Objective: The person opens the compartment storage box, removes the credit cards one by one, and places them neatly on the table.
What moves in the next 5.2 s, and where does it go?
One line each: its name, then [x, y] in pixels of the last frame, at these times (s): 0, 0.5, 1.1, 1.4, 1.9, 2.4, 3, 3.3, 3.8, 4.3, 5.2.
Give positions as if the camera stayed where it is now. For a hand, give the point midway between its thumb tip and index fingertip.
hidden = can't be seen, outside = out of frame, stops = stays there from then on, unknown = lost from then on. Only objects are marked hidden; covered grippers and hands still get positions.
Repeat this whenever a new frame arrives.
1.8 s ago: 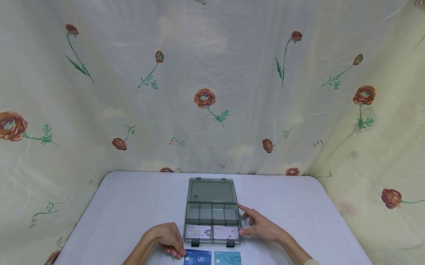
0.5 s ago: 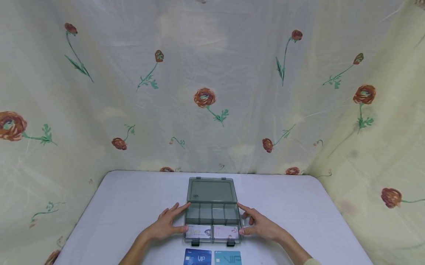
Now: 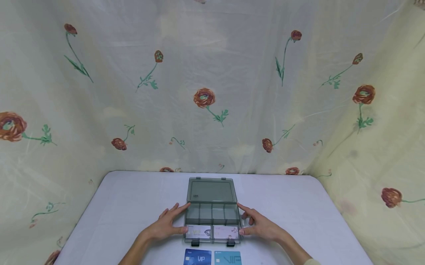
right hand: [241, 210] [239, 200] [226, 211] [222, 215] [217, 215] [216, 216] [216, 216] [216, 216] [216, 216] [214, 216] [211, 218]

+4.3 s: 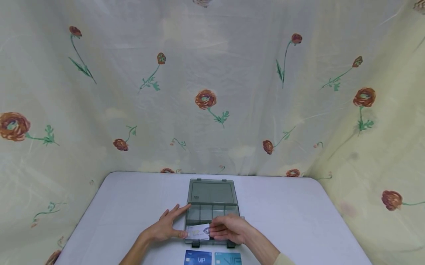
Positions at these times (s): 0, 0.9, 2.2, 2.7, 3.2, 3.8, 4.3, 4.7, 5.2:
white card with purple figure: [198, 232] [198, 231] [232, 264] hidden hidden hidden hidden hidden hidden
right hand: [215, 218] [211, 220] [244, 259] [249, 264] [251, 264] [246, 220] [242, 214] stops

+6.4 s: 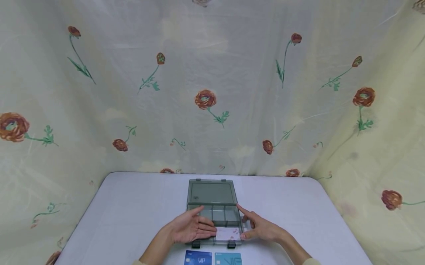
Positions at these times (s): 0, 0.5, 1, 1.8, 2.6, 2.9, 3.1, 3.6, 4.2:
pale pink floral card: [228, 233] [229, 233] [230, 232] [231, 232] [222, 228] [210, 245] [206, 260] hidden hidden
left hand: [214, 210] [213, 209] [217, 208] [228, 221] [217, 218] [204, 237] [197, 252] outside [183, 264]

